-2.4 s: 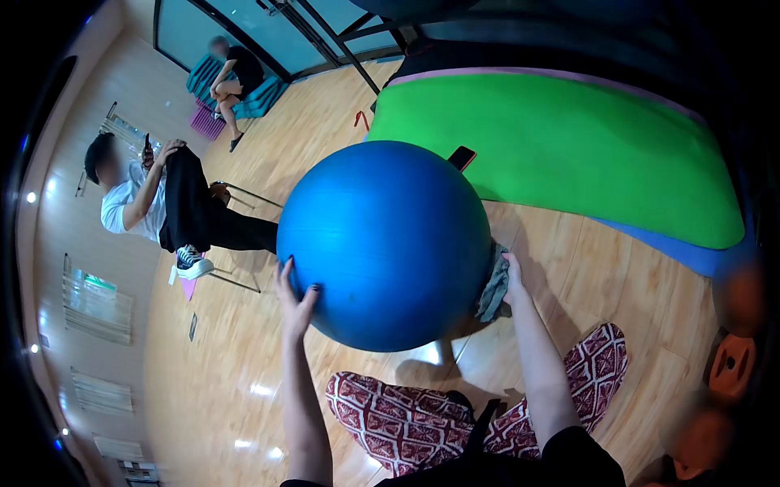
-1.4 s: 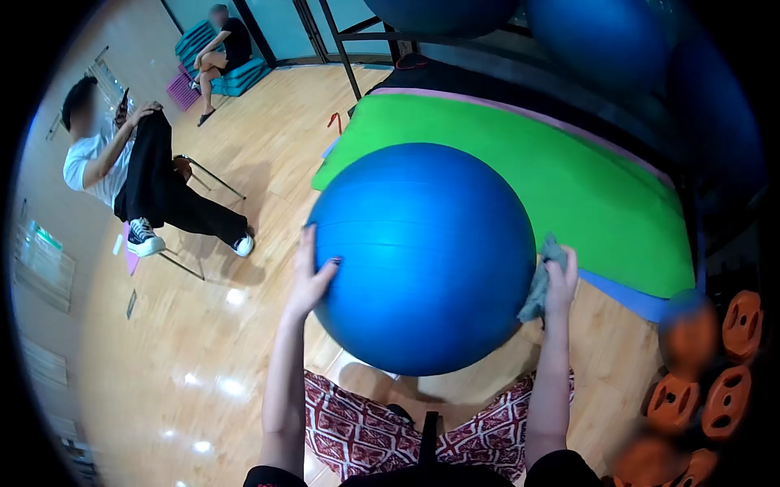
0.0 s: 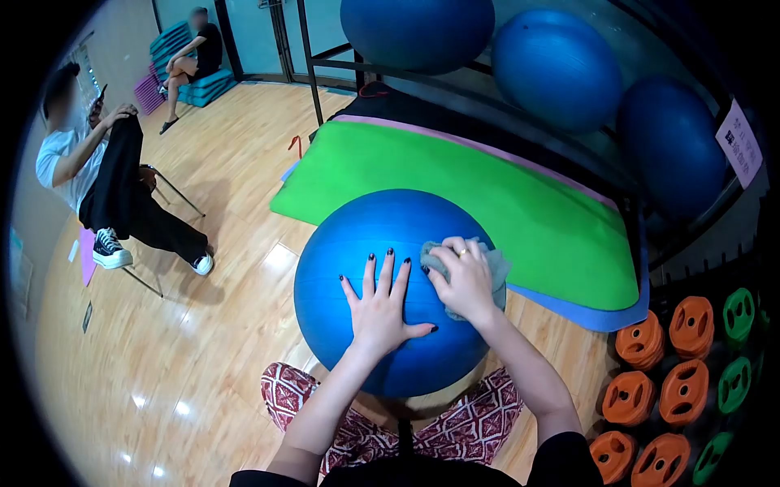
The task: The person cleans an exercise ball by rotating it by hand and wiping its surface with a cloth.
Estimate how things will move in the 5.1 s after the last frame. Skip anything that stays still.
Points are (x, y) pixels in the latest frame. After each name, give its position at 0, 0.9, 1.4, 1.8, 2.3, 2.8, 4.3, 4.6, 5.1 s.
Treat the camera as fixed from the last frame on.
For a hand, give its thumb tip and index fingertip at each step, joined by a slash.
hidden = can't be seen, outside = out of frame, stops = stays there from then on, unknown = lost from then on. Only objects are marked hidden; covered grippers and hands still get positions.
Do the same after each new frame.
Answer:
blue exercise ball: (397, 292) (393, 289) (389, 289) (386, 291) (380, 290) (368, 293) (394, 285) (381, 288) (378, 297)
grey-green cloth: (480, 270) (469, 251) (466, 281) (452, 264) (463, 276) (442, 287) (464, 284) (458, 293) (459, 292)
left hand: (428, 329)/(406, 265) (413, 333)/(387, 270) unknown
right hand: (434, 266)/(436, 252) (429, 230)/(433, 218) (410, 289)/(414, 277) (394, 249)/(400, 238) (438, 255)/(444, 245) (386, 288)/(392, 277) (411, 258)/(418, 253) (438, 258)/(444, 253) (432, 256)/(438, 251)

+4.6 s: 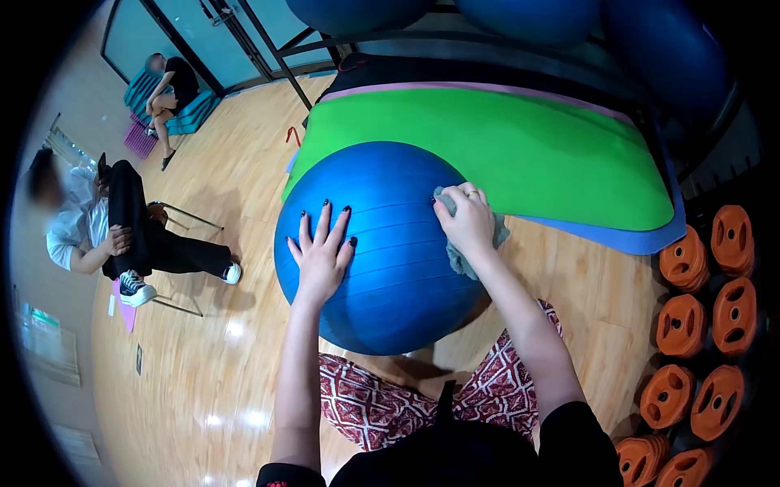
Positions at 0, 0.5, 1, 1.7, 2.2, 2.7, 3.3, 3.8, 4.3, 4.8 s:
blue exercise ball: (381, 248) (378, 259) (377, 264) (398, 243) (395, 239) (386, 241) (394, 241) (374, 259) (357, 259) (333, 257)
grey-green cloth: (468, 236) (468, 235) (455, 220) (481, 230) (477, 246) (462, 248) (483, 248) (447, 247) (450, 265) (432, 256)
left hand: (352, 242)/(345, 214) (348, 266)/(342, 236) (361, 268)/(355, 237) (400, 212)/(403, 187) (373, 198)/(373, 178) (373, 204)/(367, 174) (382, 225)/(373, 191) (311, 298)/(314, 278) (249, 275)/(260, 262) (311, 255)/(282, 223)
right hand: (437, 202)/(443, 196) (428, 201)/(434, 195) (392, 200)/(400, 192) (433, 234)/(437, 229) (447, 242)/(452, 239) (412, 257)/(421, 253) (461, 230)/(470, 228) (414, 213)/(420, 210) (444, 227)/(449, 225) (428, 220)/(434, 220)

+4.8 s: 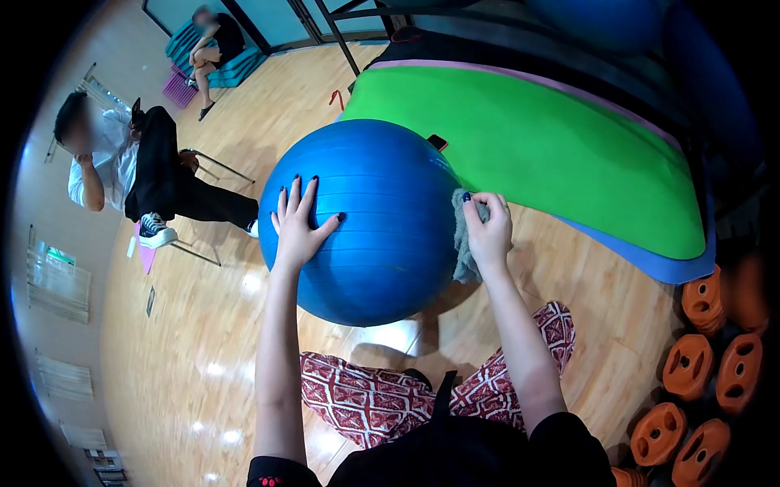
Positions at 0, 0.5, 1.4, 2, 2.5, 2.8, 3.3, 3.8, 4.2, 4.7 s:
blue exercise ball: (362, 223) (368, 226) (401, 232) (400, 241) (407, 244) (415, 246) (410, 253) (426, 246) (416, 245) (426, 228)
grey-green cloth: (466, 239) (475, 287) (509, 264) (467, 198) (495, 233) (506, 229) (496, 210) (498, 196) (498, 225) (500, 217)
left hand: (339, 217)/(314, 180) (323, 235)/(308, 197) (341, 254)/(314, 213) (361, 219)/(341, 182) (374, 230)/(358, 196) (385, 244)/(368, 208) (380, 271)/(364, 233) (402, 282)/(387, 242) (388, 264)/(372, 228) (394, 218)/(383, 183)
right hand: (468, 200)/(474, 201) (468, 239)/(460, 247) (486, 211)/(491, 196) (392, 185)/(407, 174) (486, 199)/(495, 192) (456, 207)/(466, 198) (458, 172)/(464, 167) (448, 164)/(455, 160) (479, 179)/(481, 176) (465, 183)/(471, 176)

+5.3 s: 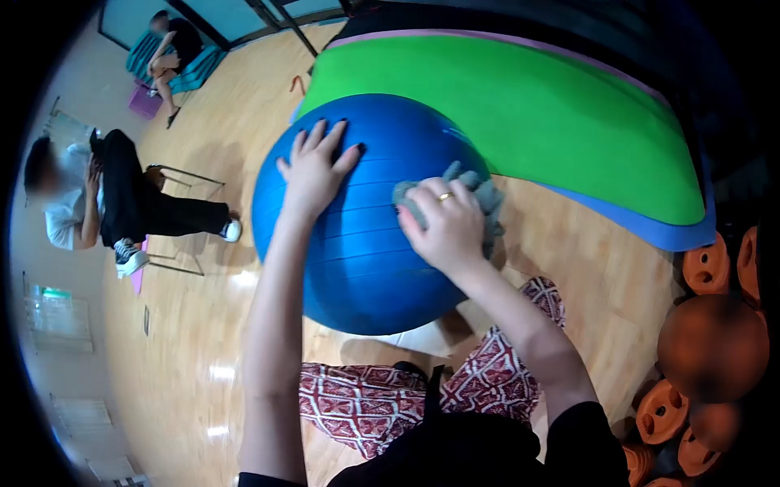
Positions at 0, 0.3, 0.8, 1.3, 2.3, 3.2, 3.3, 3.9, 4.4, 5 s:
blue exercise ball: (373, 214) (370, 219) (367, 212) (382, 210) (356, 207) (356, 219) (347, 228) (333, 229) (346, 242) (372, 233)
grey-green cloth: (463, 202) (479, 201) (468, 219) (511, 250) (459, 217) (479, 246) (495, 251) (428, 243) (475, 257) (528, 254)
left hand: (355, 153)/(339, 127) (357, 204)/(336, 165) (350, 177)/(330, 140) (372, 163)/(350, 127) (309, 181)/(295, 148) (285, 208)/(268, 174) (267, 199)/(242, 168) (323, 239)/(294, 200) (264, 277)/(243, 263) (263, 276)/(253, 263)
right hand: (404, 208)/(414, 201) (439, 173)/(451, 165) (410, 209)/(421, 218) (466, 195)/(472, 201) (416, 196)/(423, 202) (456, 217)/(462, 220) (460, 207)/(466, 213) (422, 217)/(430, 215) (466, 218)/(459, 211) (530, 204)/(514, 202)

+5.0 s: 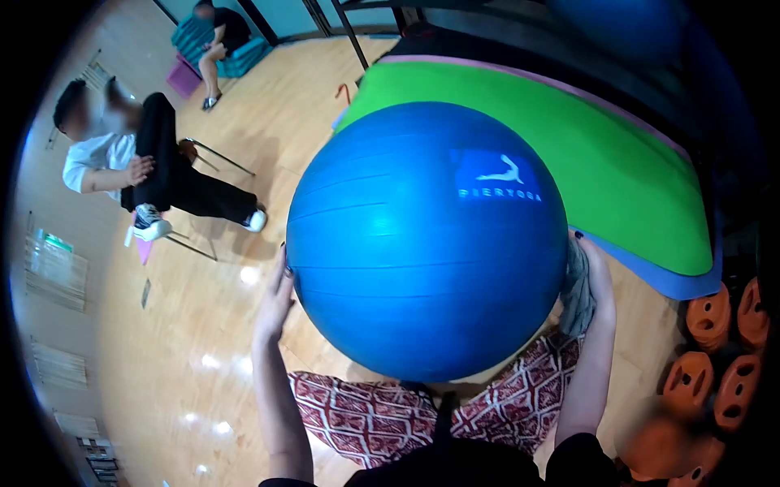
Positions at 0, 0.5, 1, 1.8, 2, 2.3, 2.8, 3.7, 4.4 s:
blue exercise ball: (427, 241) (441, 242) (448, 236) (446, 226) (448, 224) (467, 218) (462, 233) (471, 253) (487, 246)
grey-green cloth: (575, 287) (526, 233) (536, 227) (526, 217) (519, 195) (536, 199) (546, 247) (524, 288) (521, 300)
left hand: (293, 266)/(282, 252) (395, 261)/(352, 205) (464, 277)/(428, 188) (446, 262)/(400, 175) (439, 239)/(403, 157) (450, 190)/(418, 140) (403, 158)/(395, 126) (410, 319)/(394, 259) (448, 311)/(425, 259)
right hand: (584, 236)/(566, 234) (471, 217)/(487, 204) (456, 207)/(469, 194) (480, 234)/(483, 203) (498, 169)/(503, 146) (487, 197)/(493, 179) (545, 227)/(560, 217) (511, 295)/(526, 273) (521, 308)/(532, 288)

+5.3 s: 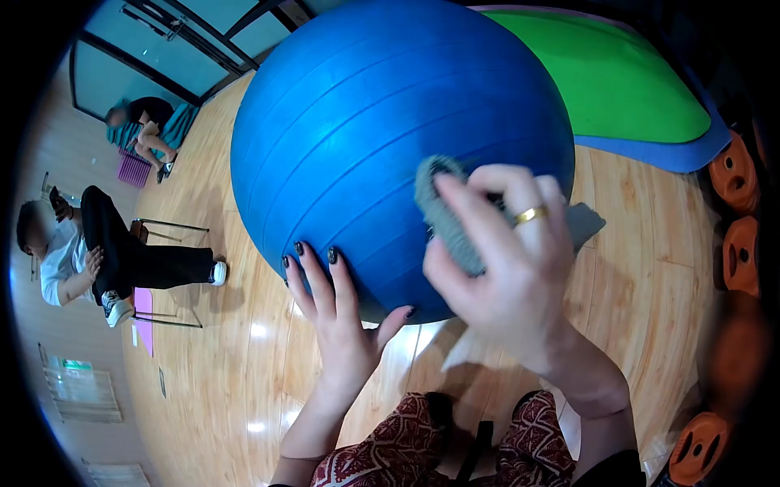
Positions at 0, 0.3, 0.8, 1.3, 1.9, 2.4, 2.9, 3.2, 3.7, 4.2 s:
blue exercise ball: (402, 158) (399, 167) (396, 162) (408, 163) (413, 163) (404, 177) (413, 178) (414, 182) (431, 177) (414, 159)
grey-green cloth: (469, 225) (502, 225) (504, 230) (488, 254) (493, 243) (533, 231) (498, 256) (537, 236) (570, 277) (481, 264)
left hand: (408, 308)/(334, 249) (431, 327)/(372, 274) (427, 322)/(395, 271) (418, 329)/(372, 291) (389, 309)/(351, 254) (391, 351)/(348, 311) (419, 348)/(380, 305) (421, 352)/(389, 304) (435, 344)/(429, 299) (382, 297)/(341, 243)
right hand: (459, 232)/(452, 180) (492, 235)/(490, 185) (485, 244)/(486, 191) (473, 251)/(471, 207) (480, 240)/(490, 206) (527, 190)/(542, 166) (490, 247)/(491, 223) (527, 219)/(526, 201) (454, 285)/(449, 273) (478, 221)/(480, 217)

